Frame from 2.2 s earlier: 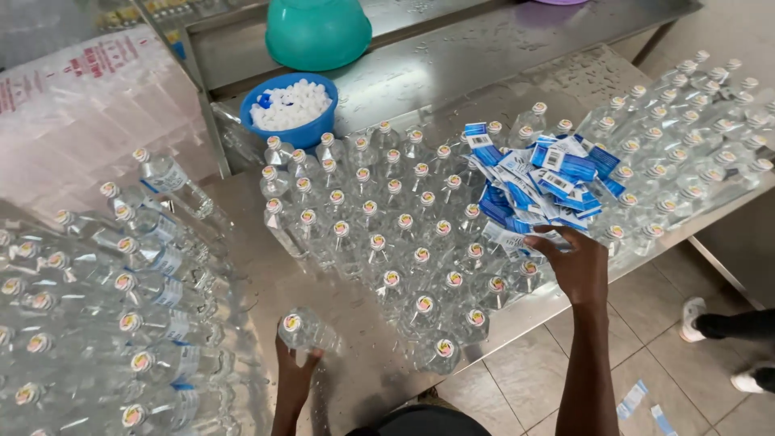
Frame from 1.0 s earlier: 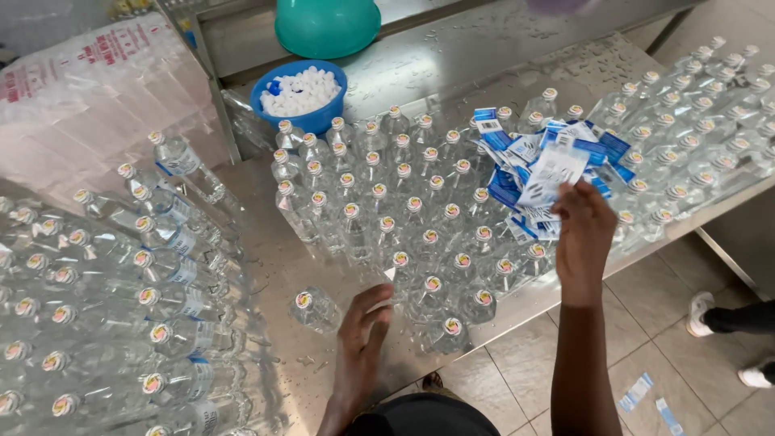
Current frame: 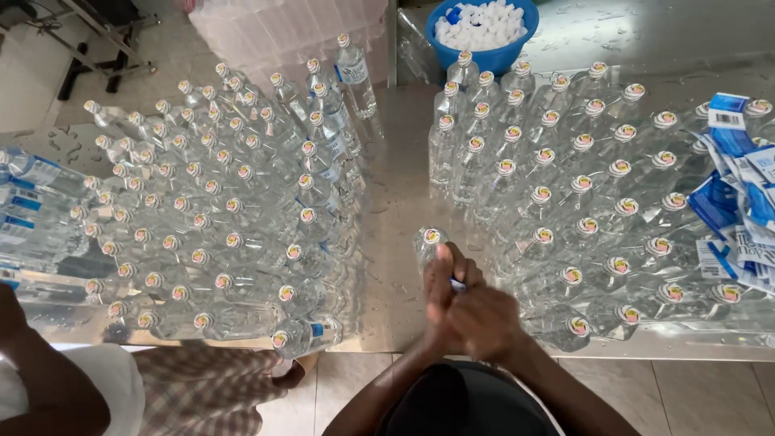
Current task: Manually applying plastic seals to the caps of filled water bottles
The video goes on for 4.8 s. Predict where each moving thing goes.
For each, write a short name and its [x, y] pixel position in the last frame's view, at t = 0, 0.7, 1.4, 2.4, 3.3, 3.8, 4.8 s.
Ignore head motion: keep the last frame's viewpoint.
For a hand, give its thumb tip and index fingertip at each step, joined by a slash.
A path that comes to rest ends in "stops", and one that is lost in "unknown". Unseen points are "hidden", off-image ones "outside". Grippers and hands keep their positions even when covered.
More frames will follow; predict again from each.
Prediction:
blue and white plastic label sleeve: [458, 285] [486, 277] [489, 276] [475, 279] [449, 265] [451, 284] [415, 221]
left hand: [441, 246]/[453, 276] [477, 275]/[464, 250] [479, 253]/[488, 255] [459, 227]/[455, 213] [458, 263]/[438, 253] [432, 271]/[436, 261] [392, 214]/[404, 205]
right hand: [449, 318]/[462, 329] [517, 227]/[509, 257] [514, 248]/[522, 268] [482, 266]/[482, 249] [463, 271]/[466, 257] [471, 281]/[477, 279] [426, 233]/[425, 233]

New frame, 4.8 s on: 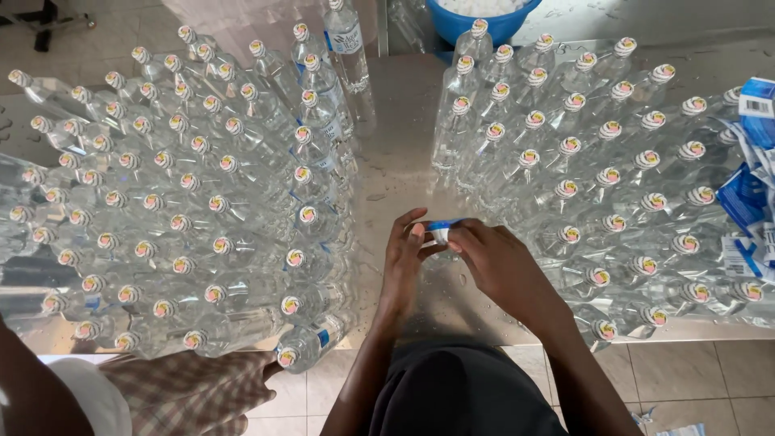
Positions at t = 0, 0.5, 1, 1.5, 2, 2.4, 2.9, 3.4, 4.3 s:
blue and white plastic label sleeve: [440, 231] [442, 232] [438, 236] [446, 229] [448, 234] [449, 234] [447, 243] stops
left hand: [415, 225]/[423, 211] [423, 232]/[423, 224] [412, 237]/[415, 230] [436, 220]/[441, 210] [435, 231]/[443, 213] [435, 227]/[445, 217] [435, 229]/[439, 215] [433, 232]/[438, 215] [432, 236]/[442, 216]
right hand: [455, 246]/[452, 246] [444, 256]/[443, 244] [451, 253]/[453, 248] [448, 268]/[448, 258] [458, 255]/[459, 248] [455, 263]/[459, 258] [466, 245]/[469, 237] [470, 247]/[470, 218] [465, 240]/[461, 220]

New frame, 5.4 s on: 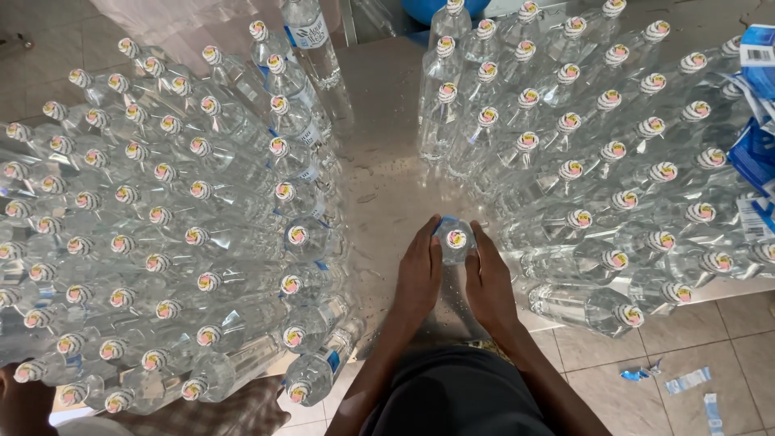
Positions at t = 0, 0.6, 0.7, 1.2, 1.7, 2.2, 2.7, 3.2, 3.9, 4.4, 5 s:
left hand: [434, 239]/[437, 217] [435, 223]/[446, 210] [438, 220]/[451, 213] [430, 241]/[439, 218] [431, 235]/[439, 215] [431, 222]/[442, 218] [436, 255]/[441, 219] [429, 241]/[438, 216] [431, 226]/[445, 215] [435, 225]/[449, 212] [431, 255]/[438, 215]
right hand: [474, 251]/[473, 223] [478, 235]/[469, 217] [474, 234]/[464, 216] [473, 256]/[470, 224] [479, 252]/[474, 224] [484, 236]/[472, 220] [478, 258]/[475, 225] [480, 252]/[472, 225] [483, 237]/[472, 214] [483, 238]/[471, 217] [476, 261]/[472, 225]

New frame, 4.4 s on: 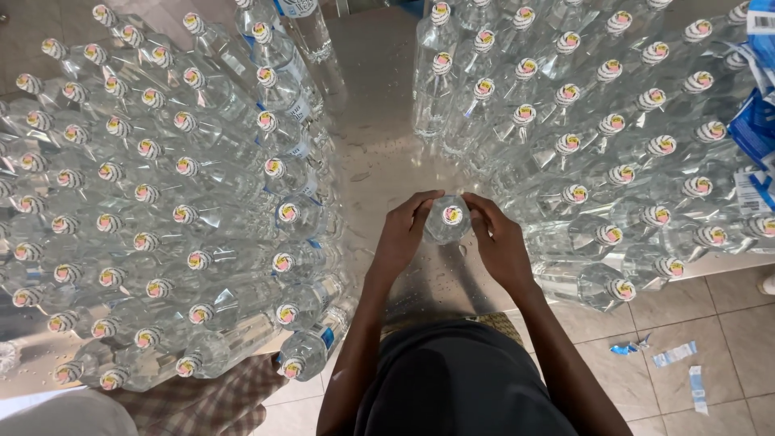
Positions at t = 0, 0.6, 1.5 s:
left hand: [428, 201]/[443, 188] [424, 232]/[432, 191] [416, 215]/[419, 210]
right hand: [477, 214]/[465, 193] [470, 237]/[466, 201] [470, 228]/[466, 203]

